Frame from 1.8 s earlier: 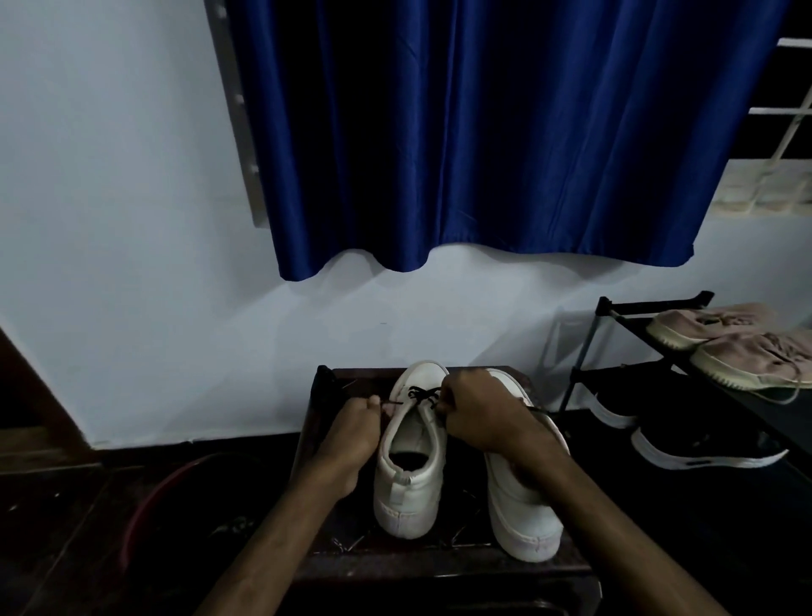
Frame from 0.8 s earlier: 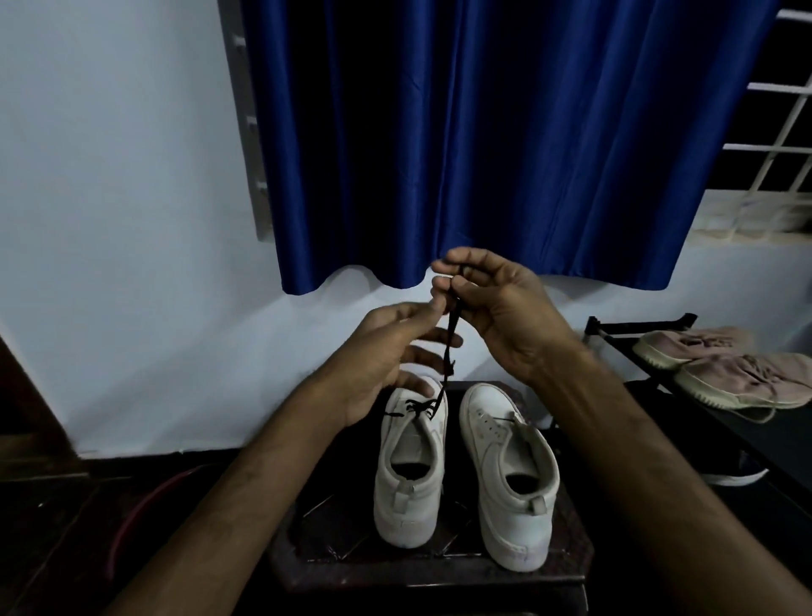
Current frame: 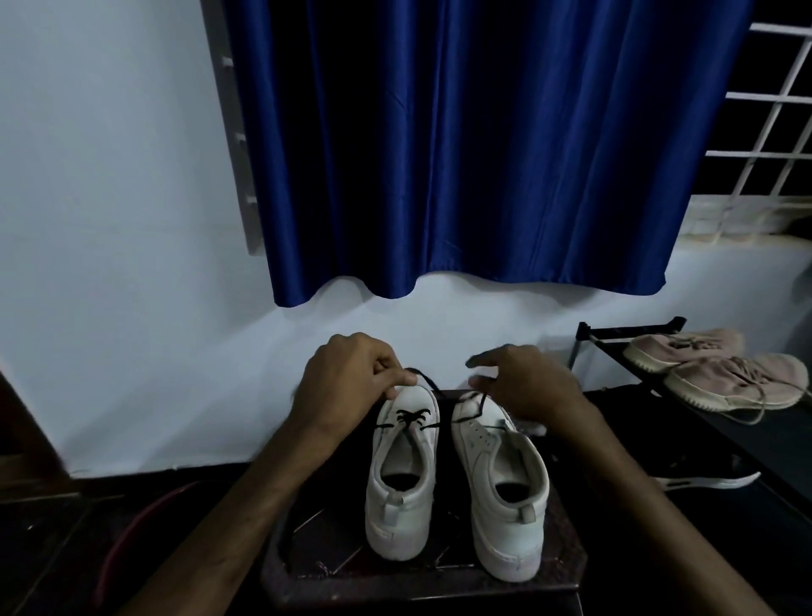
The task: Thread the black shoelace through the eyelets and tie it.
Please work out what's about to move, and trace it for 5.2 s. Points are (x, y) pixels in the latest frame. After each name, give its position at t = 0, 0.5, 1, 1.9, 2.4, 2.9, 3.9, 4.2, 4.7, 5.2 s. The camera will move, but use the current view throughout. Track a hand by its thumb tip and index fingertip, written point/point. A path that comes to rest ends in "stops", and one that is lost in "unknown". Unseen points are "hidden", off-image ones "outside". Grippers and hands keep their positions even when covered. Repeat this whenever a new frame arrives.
white sneaker: (402, 470) (402, 470) (401, 476) (420, 473) (406, 469) (405, 467) (385, 469) stops
black shoelace: (412, 413) (409, 414) (400, 419) (396, 419) (397, 421) (396, 427) (409, 420) (413, 419) (349, 390) (322, 379)
left hand: (420, 373)/(406, 380) (426, 400)/(411, 356) (392, 420)/(380, 440) (388, 420)/(396, 427) (336, 421)/(355, 420) (376, 470)/(358, 506) (397, 566)/(370, 586) (386, 578)/(358, 596) (364, 487)/(365, 469) (314, 346)/(334, 354)
right hand: (472, 371)/(463, 362) (408, 393)/(408, 405) (402, 419)/(403, 423) (398, 418)/(403, 411) (417, 450)/(411, 413) (434, 431)/(444, 398) (328, 481)/(319, 460) (322, 492)/(318, 478) (352, 362)/(347, 355) (338, 396)/(336, 389)

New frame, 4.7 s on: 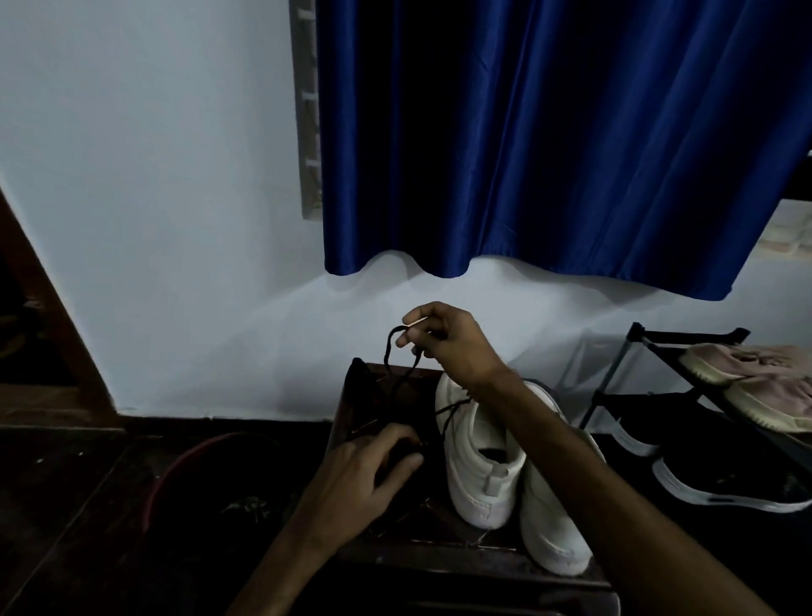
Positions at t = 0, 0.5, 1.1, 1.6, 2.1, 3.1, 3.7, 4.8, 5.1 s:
white sneaker: (480, 451) (480, 451) (506, 450) (517, 451) (514, 455) (517, 454) (527, 453) (543, 398) (543, 398)
black shoelace: (406, 362) (382, 349) (491, 387) (500, 396) (499, 399) (499, 393) (493, 399) (499, 399) (512, 395)
left hand: (421, 458)/(420, 441) (376, 314)/(395, 324) (508, 384)/(507, 391) (508, 395)/(503, 401) (500, 398)/(499, 398) (508, 404)/(504, 394) (475, 408)/(464, 410) (438, 372)/(447, 400) (458, 215)/(473, 241)
right hand: (411, 335)/(407, 327) (398, 367)/(396, 360) (501, 399)/(501, 401) (504, 408)/(499, 403) (503, 411)/(502, 407) (515, 407)/(513, 411) (537, 351)/(536, 357) (591, 327)/(632, 349) (613, 179)/(619, 239)

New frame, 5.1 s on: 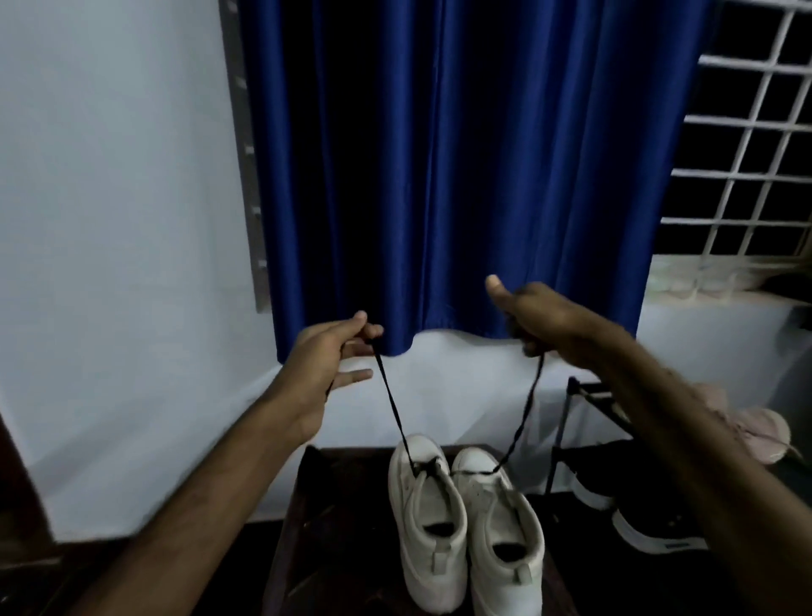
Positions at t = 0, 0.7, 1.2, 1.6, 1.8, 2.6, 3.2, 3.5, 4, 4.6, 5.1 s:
white sneaker: (429, 523) (429, 523) (429, 523) (429, 523) (429, 523) (429, 523) (429, 523) (429, 523) (429, 523) (436, 562) (423, 555)
black shoelace: (429, 465) (436, 383) (439, 375) (439, 376) (437, 379) (430, 406) (420, 414) (443, 420) (424, 461) (444, 454) (416, 479)
left hand: (366, 313)/(379, 334) (419, 228)/(415, 220) (446, 214)/(445, 215) (443, 213)/(447, 216) (433, 213)/(436, 220) (442, 311)/(459, 334) (431, 311)/(443, 340) (457, 332)/(466, 362) (430, 396)/(431, 404) (440, 508)/(428, 483) (395, 501)/(398, 506)
right hand: (488, 273)/(502, 318) (461, 199)/(449, 203) (444, 188)/(441, 195) (463, 192)/(441, 206) (439, 232)/(410, 260) (467, 267)/(460, 272) (452, 310)/(464, 347) (484, 255)/(469, 265) (430, 406)/(412, 420) (454, 424)/(444, 413) (404, 509)/(399, 511)

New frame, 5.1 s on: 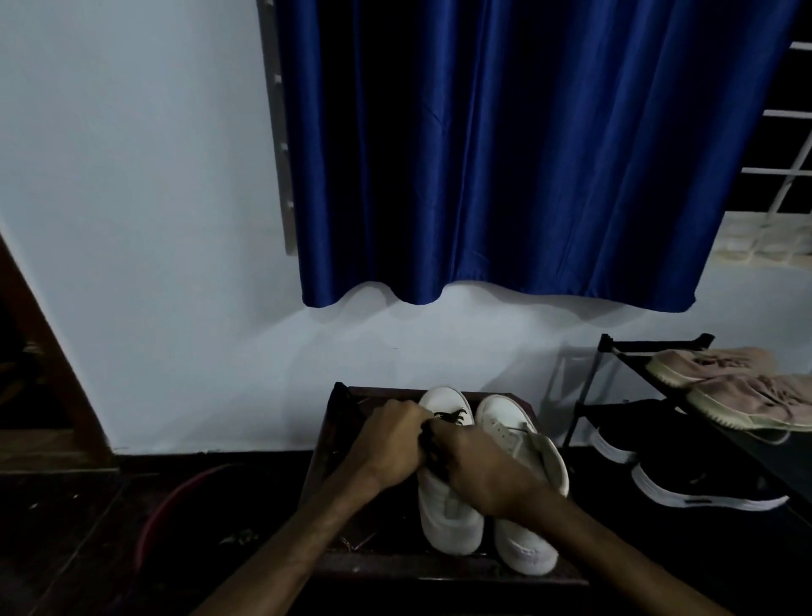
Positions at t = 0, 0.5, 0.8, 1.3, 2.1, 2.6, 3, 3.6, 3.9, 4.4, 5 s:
white sneaker: (448, 489) (450, 489) (430, 478) (412, 461) (403, 456) (422, 449) stops
black shoelace: (443, 420) (443, 417) (435, 417) (427, 421) (405, 416) (425, 406) (404, 410) stops
black shoelace: hidden hidden hidden (515, 425) (515, 425) (481, 365) (497, 379) (501, 381) (526, 382) (534, 387) (533, 418)
left hand: (422, 439)/(425, 444) (418, 435)/(436, 435) (417, 428)/(425, 428) (373, 398)/(383, 396) (360, 378)/(365, 366) (472, 348)/(469, 341) (484, 381)/(490, 365) (489, 387)/(484, 402) (482, 387)/(486, 377) (525, 428)/(527, 423) (521, 431)/(526, 424)
right hand: (431, 446)/(426, 447) (447, 450)/(437, 445) (441, 451)/(439, 454) (426, 495)/(420, 496) (408, 484)/(401, 473) (473, 356)/(473, 348) (517, 355)/(516, 361) (516, 374)/(519, 373) (567, 367)/(545, 372) (547, 399)/(550, 402) (546, 426)/(545, 426)

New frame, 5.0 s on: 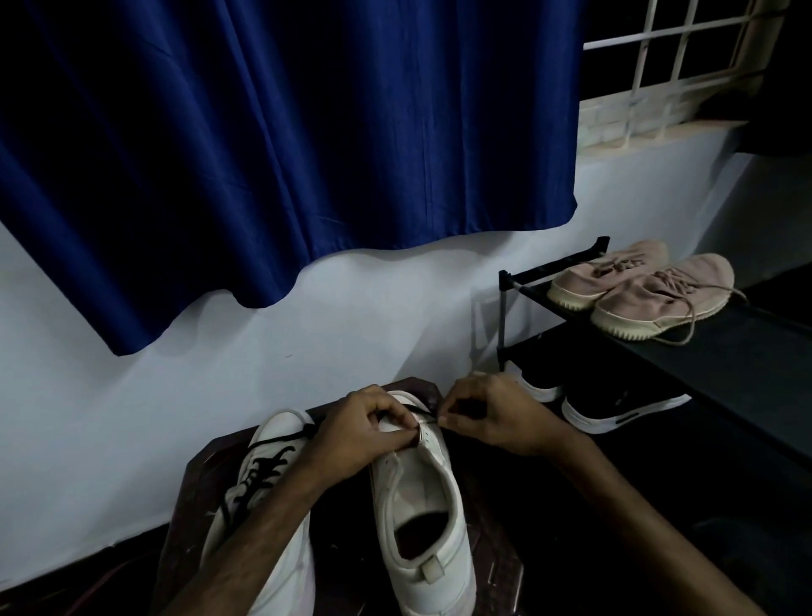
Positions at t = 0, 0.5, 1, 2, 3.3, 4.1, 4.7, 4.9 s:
white sneaker: (422, 508) (425, 509) (438, 493) (441, 495) (441, 505) (388, 495) (386, 501) (381, 498)
black shoelace: (425, 413) (418, 408) (387, 395) (386, 412) (381, 421) (367, 421) (366, 418) (360, 416)
left hand: (413, 436)/(415, 428) (422, 432)/(419, 429) (379, 398)/(380, 409) (381, 443)/(386, 425) (380, 442)/(372, 436) (319, 398)/(321, 398) (320, 399)/(322, 399) (306, 386)/(310, 386)
right hand: (438, 422)/(439, 420) (429, 426)/(433, 423) (389, 410)/(391, 404) (389, 408)/(393, 412) (392, 438)/(392, 436) (387, 426)/(395, 398) (381, 421)/(371, 407) (394, 430)/(369, 406)

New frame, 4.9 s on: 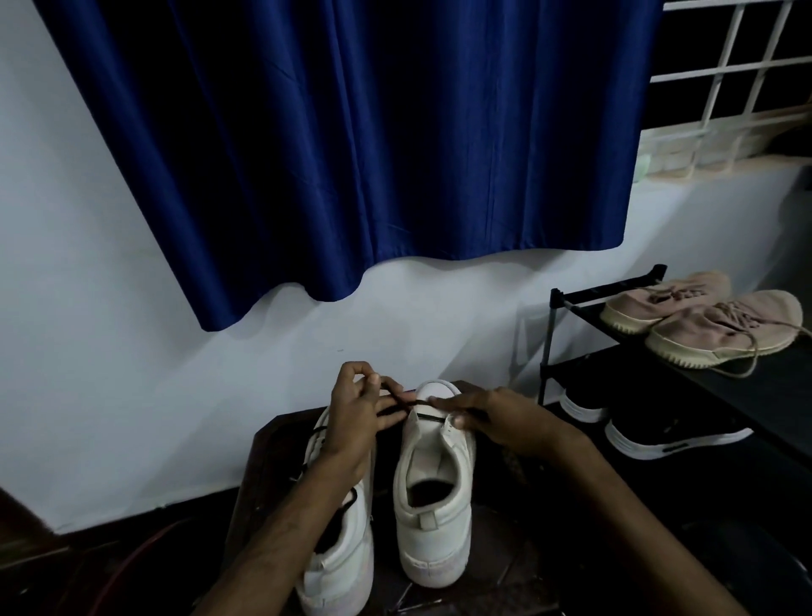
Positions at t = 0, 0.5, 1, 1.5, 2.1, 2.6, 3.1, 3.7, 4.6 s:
white sneaker: (434, 484) (428, 483) (414, 483) (418, 487) (412, 489) (412, 486) (413, 486) (418, 487) (429, 481)
black shoelace: (420, 406) (411, 400) (419, 396) (419, 415) (415, 415) (381, 390) (384, 381) (425, 415) (348, 370)
left hand: (375, 373)/(379, 374) (355, 364)/(358, 362) (398, 401)/(400, 404) (397, 406)/(389, 413) (398, 402)/(388, 410) (331, 342)/(345, 359) (349, 331)/(352, 352) (404, 407)/(396, 407) (290, 310)/(266, 344)
right hand: (449, 425)/(426, 399) (451, 410)/(440, 395) (463, 408)/(424, 398) (447, 418)/(417, 396) (445, 400)/(434, 388) (465, 419)/(410, 398) (453, 392)/(439, 371) (453, 414)/(432, 386) (450, 405)/(422, 388)

